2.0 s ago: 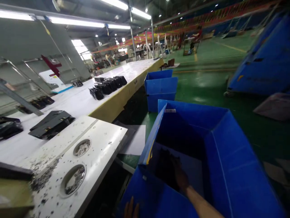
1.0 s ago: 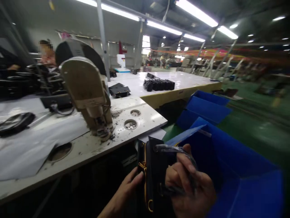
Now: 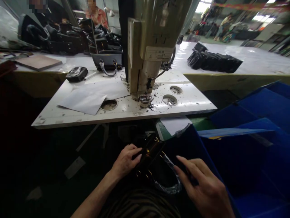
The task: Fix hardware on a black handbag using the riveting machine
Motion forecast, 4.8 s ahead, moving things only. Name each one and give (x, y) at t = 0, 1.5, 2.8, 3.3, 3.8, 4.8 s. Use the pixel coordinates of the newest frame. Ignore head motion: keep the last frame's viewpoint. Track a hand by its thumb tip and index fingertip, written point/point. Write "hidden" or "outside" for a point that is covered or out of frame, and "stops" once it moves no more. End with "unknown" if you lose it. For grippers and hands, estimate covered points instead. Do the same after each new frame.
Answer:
black handbag with gold buckles and wrapped handles: (152, 162) (157, 157) (158, 155) (156, 158) (156, 159) (144, 158)
left hand: (141, 156)/(144, 151) (154, 147)/(151, 152) (153, 153)/(153, 147) (155, 154)/(156, 147) (150, 155)/(154, 150) (133, 148)/(138, 146)
right hand: (175, 171)/(173, 159) (137, 178)/(134, 180) (161, 154)/(157, 150) (160, 154)/(160, 147) (170, 142)/(170, 142) (164, 151)/(158, 137)

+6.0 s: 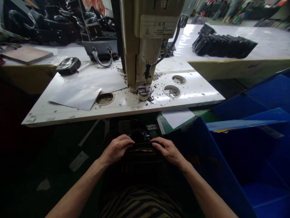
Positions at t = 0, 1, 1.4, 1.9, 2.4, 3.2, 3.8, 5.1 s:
black handbag with gold buckles and wrapped handles: (142, 159) (143, 158) (143, 150) (141, 153) (142, 156) (133, 169) (134, 168) (104, 112)
left hand: (131, 145)/(135, 144) (134, 140)/(137, 140) (135, 134)/(138, 133) (134, 138)/(138, 137) (135, 143)/(138, 143) (136, 146)/(136, 153) (144, 153)/(139, 153) (113, 105)/(110, 101)
right hand: (153, 144)/(150, 142) (164, 161)/(164, 142) (164, 156)/(166, 138) (157, 155)/(156, 139) (151, 164)/(153, 135) (149, 157)/(149, 152) (146, 158)/(146, 153) (122, 109)/(121, 108)

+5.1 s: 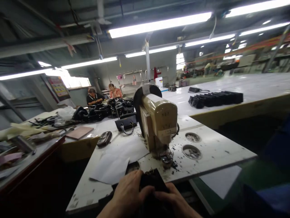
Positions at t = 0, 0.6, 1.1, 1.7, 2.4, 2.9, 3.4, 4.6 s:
black handbag with gold buckles and wrapped handles: (143, 197) (152, 193) (152, 185) (153, 179) (151, 176) (152, 174) (151, 177) outside
left hand: (151, 189)/(145, 181) (159, 175)/(156, 164) (164, 168)/(162, 161) (165, 162)/(162, 159) (164, 159)/(164, 160) (164, 160)/(164, 159) (164, 160)/(163, 161) outside/(184, 210)
right hand: (159, 193)/(155, 188) (165, 183)/(162, 183) unknown

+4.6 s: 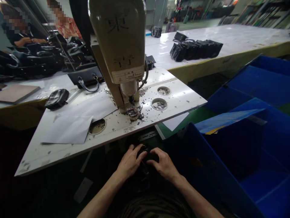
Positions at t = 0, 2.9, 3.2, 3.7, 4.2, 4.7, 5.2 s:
black handbag with gold buckles and wrapped handles: (143, 170) (134, 171) (123, 174) (109, 167) (115, 150) (115, 141) (112, 133)
left hand: (144, 151)/(143, 145) (138, 165)/(138, 152) (127, 158)/(128, 147) (114, 146)/(123, 134) (122, 131)/(130, 119) (122, 123)/(129, 115) (125, 117)/(128, 115)
right hand: (149, 161)/(150, 155) (140, 165)/(141, 159) (134, 160)/(137, 157) (127, 159)/(125, 143) (133, 136)/(132, 134) (132, 126)/(130, 130) (133, 118)/(130, 125)

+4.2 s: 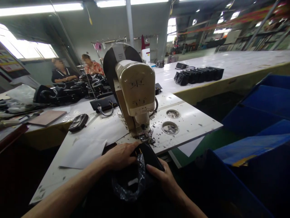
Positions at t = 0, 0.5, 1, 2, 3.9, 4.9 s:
black handbag with gold buckles and wrapped handles: (129, 182) (129, 170) (126, 160) (126, 155) (126, 147) (118, 169)
left hand: (135, 159)/(143, 145) (135, 149)/(142, 140) (138, 143)/(141, 140) (141, 138)/(138, 142) (140, 138)/(143, 136) unknown
right hand: (148, 165)/(145, 163) (146, 153)/(144, 157) (146, 145)/(143, 151) (148, 147)/(147, 148) unknown

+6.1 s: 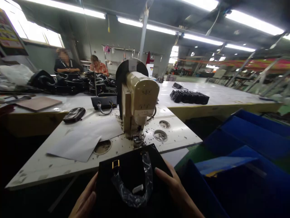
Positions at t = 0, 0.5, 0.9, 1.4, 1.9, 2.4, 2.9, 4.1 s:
black handbag with gold buckles and wrapped handles: (134, 185) (139, 193) (146, 205) (150, 206) (160, 202) (159, 205) (147, 196) outside
left hand: (94, 184)/(102, 170) (111, 181)/(111, 172) (122, 200)/(120, 171) (132, 182)/(128, 171) (137, 185)/(135, 175) (147, 185)/(147, 178) (143, 202)/(144, 176) outside/(135, 195)
right hand: (156, 168)/(151, 158) (161, 177)/(157, 168) (165, 195)/(158, 178) (167, 195)/(165, 194) (182, 197)/(179, 191) outside/(177, 214) unknown

